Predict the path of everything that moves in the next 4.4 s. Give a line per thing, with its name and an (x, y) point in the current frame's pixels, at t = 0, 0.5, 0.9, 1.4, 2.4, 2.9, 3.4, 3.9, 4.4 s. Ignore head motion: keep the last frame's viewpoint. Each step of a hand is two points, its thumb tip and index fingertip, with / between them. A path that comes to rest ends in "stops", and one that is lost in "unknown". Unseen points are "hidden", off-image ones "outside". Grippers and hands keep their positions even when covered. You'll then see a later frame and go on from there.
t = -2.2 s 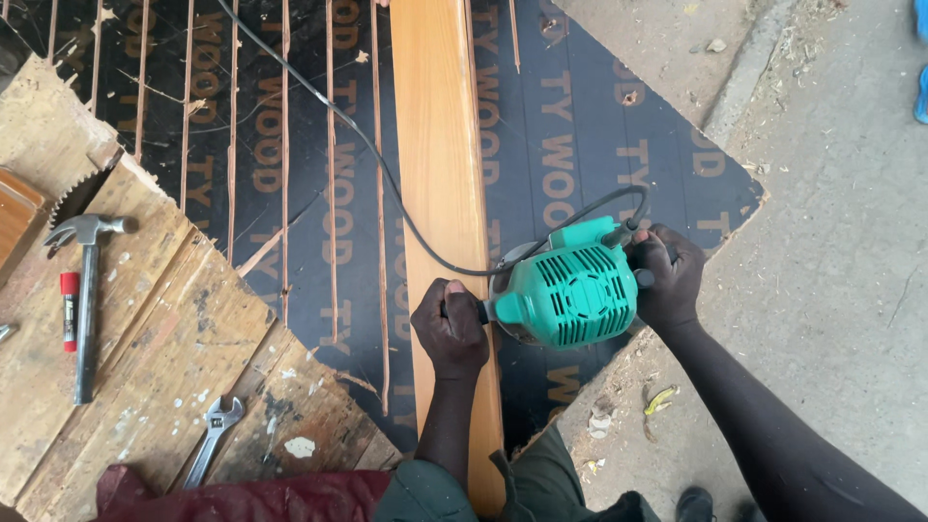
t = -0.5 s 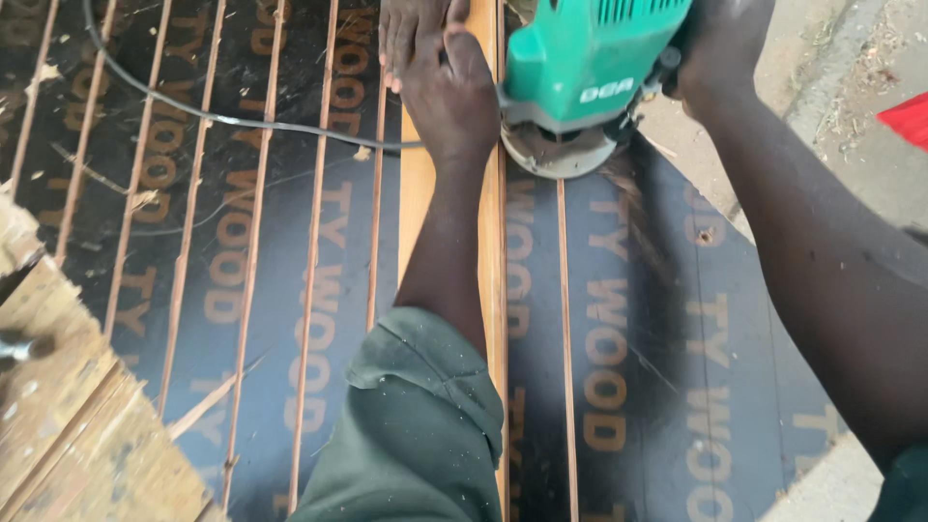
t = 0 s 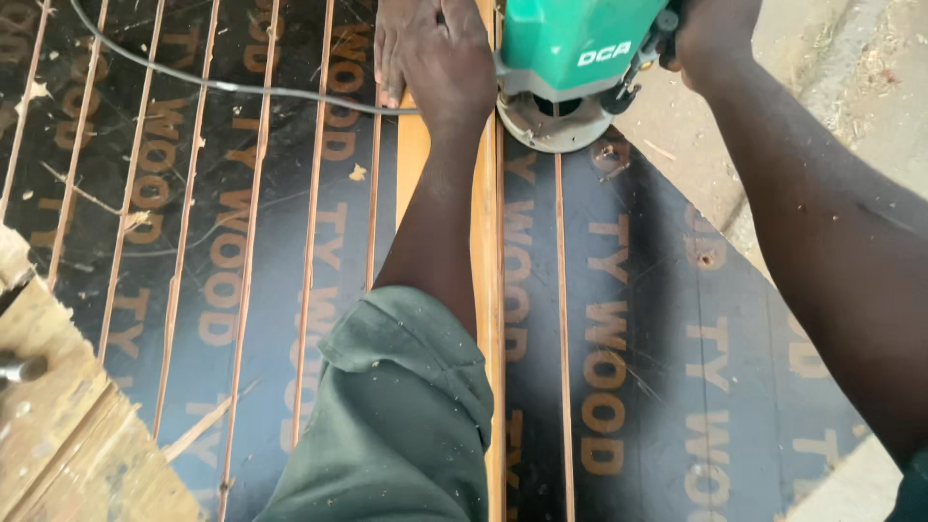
green electric wood router: (571, 51) (616, 308) outside outside outside outside outside outside outside
left hand: (447, 6)/(464, 36) (441, 275)/(445, 316) outside outside outside outside outside outside outside

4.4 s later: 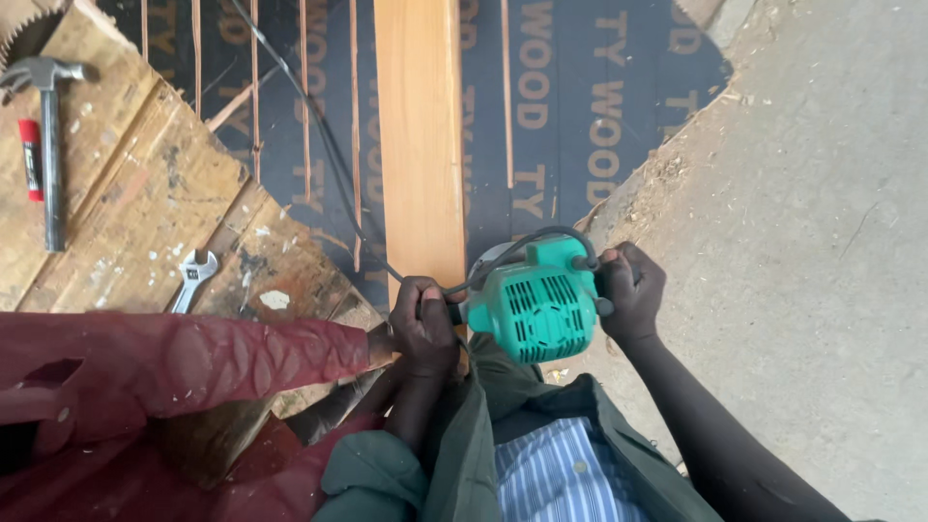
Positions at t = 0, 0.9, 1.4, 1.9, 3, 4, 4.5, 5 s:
green electric wood router: (534, 307) (542, 198) (533, 106) (540, 315) outside outside outside outside
left hand: (430, 290)/(446, 301) (424, 184)/(440, 201) (414, 92)/(429, 113) (427, 286)/(446, 296) outside outside outside outside
right hand: (609, 251)/(610, 279) (625, 147)/(613, 169) (621, 64)/(622, 97) (625, 258)/(618, 290) outside outside outside outside

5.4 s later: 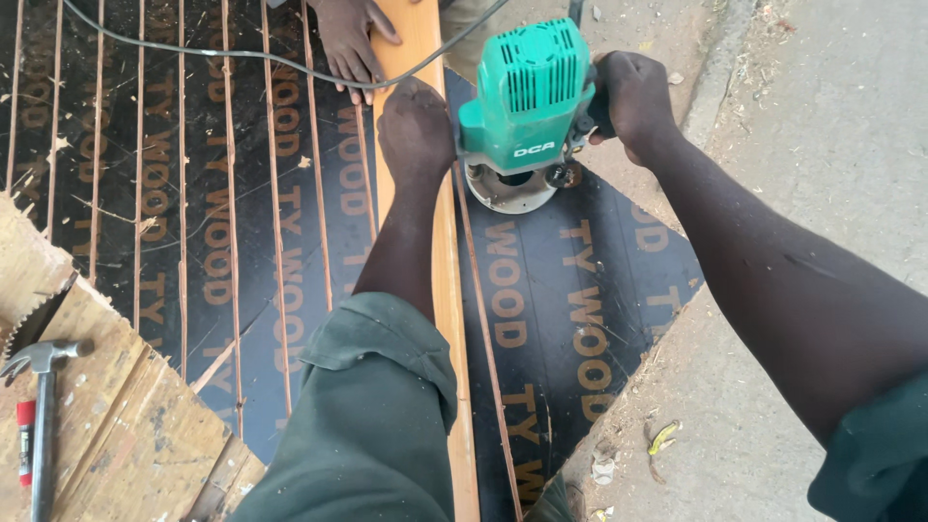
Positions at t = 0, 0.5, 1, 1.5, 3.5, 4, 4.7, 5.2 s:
green electric wood router: (525, 109) (518, 122) (529, 118) (523, 119) (548, 117) (531, 123) (528, 126) (516, 127)
left hand: (417, 103)/(441, 110) (427, 126)/(425, 128) (428, 101)/(436, 104) (416, 91)/(425, 102) unknown
right hand: (612, 70)/(588, 84) (586, 98)/(593, 97) (604, 76)/(594, 97) (614, 98)/(616, 122) (627, 101)/(621, 109) (618, 107)/(626, 116) (616, 102)/(607, 114) (592, 79)/(591, 113)

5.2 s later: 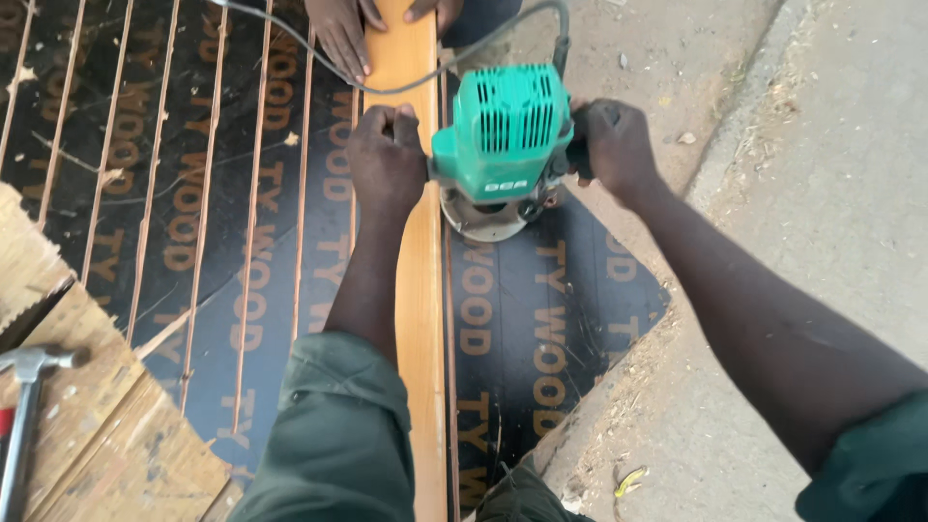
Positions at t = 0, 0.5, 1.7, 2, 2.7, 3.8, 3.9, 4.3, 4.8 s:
green electric wood router: (503, 142) (509, 142) (511, 153) (512, 153) (513, 160) (512, 152) (511, 153) (516, 232) (522, 431)
left hand: (398, 106)/(405, 129) (399, 103)/(409, 140) (408, 136)/(414, 168) (408, 142)/(419, 167) (409, 136)/(414, 168) (407, 139)/(417, 164) (407, 136)/(418, 160) (409, 214)/(421, 234) (416, 410)/(413, 439)
right hand: (582, 109)/(576, 141) (589, 137)/(577, 150) (574, 118)/(569, 153) (571, 105)/(561, 146) (580, 130)/(578, 147) (575, 134)/(588, 143) (571, 131)/(576, 144) (593, 205)/(584, 220) (603, 390)/(602, 430)

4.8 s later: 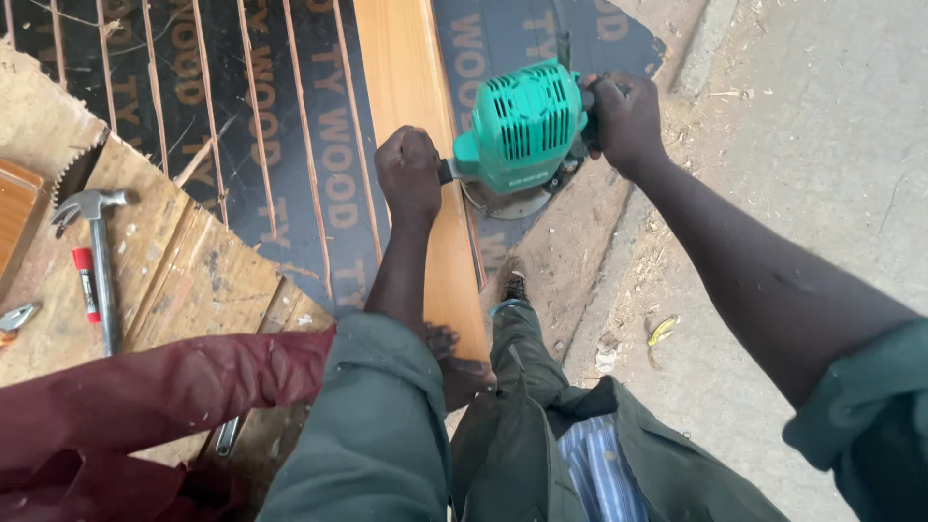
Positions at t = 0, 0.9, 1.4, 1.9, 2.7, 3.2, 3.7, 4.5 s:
green electric wood router: (519, 136) (517, 136) (516, 134) (516, 134) (536, 219) (535, 214) (532, 199) (527, 161)
left hand: (418, 138)/(421, 162) (415, 139)/(434, 165) (414, 141)/(436, 145) (423, 112)/(420, 161) (432, 202)/(431, 244) (431, 204)/(439, 239) (421, 189)/(437, 222) (415, 150)/(433, 186)
right hand: (591, 79)/(595, 116) (587, 84)/(598, 106) (595, 81)/(590, 101) (578, 83)/(574, 89) (614, 173)/(608, 190) (609, 166)/(608, 186) (609, 144)/(609, 168) (594, 106)/(596, 132)

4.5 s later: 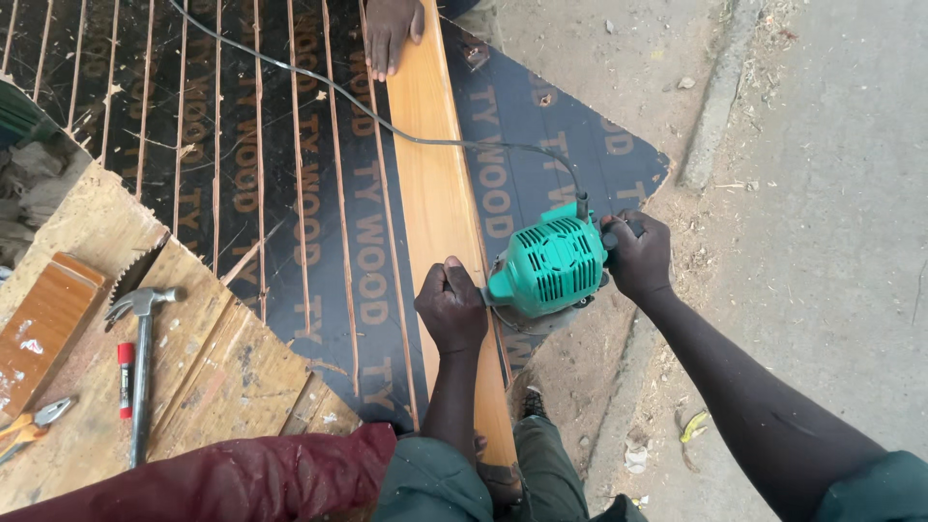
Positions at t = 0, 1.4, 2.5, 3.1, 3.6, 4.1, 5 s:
green electric wood router: (548, 268) (515, 126) (493, 32) outside (491, 22) (530, 164) (516, 137)
left hand: (445, 260)/(460, 292) (423, 120)/(436, 146) (407, 30)/(419, 40) outside/(413, 5) outside/(411, 15) (435, 158)/(450, 189) (424, 134)/(437, 161)
right hand: (608, 217)/(612, 240) (577, 78)/(582, 103) outside/(561, 12) outside outside/(550, 10) (583, 115)/(590, 141) (572, 90)/(582, 117)

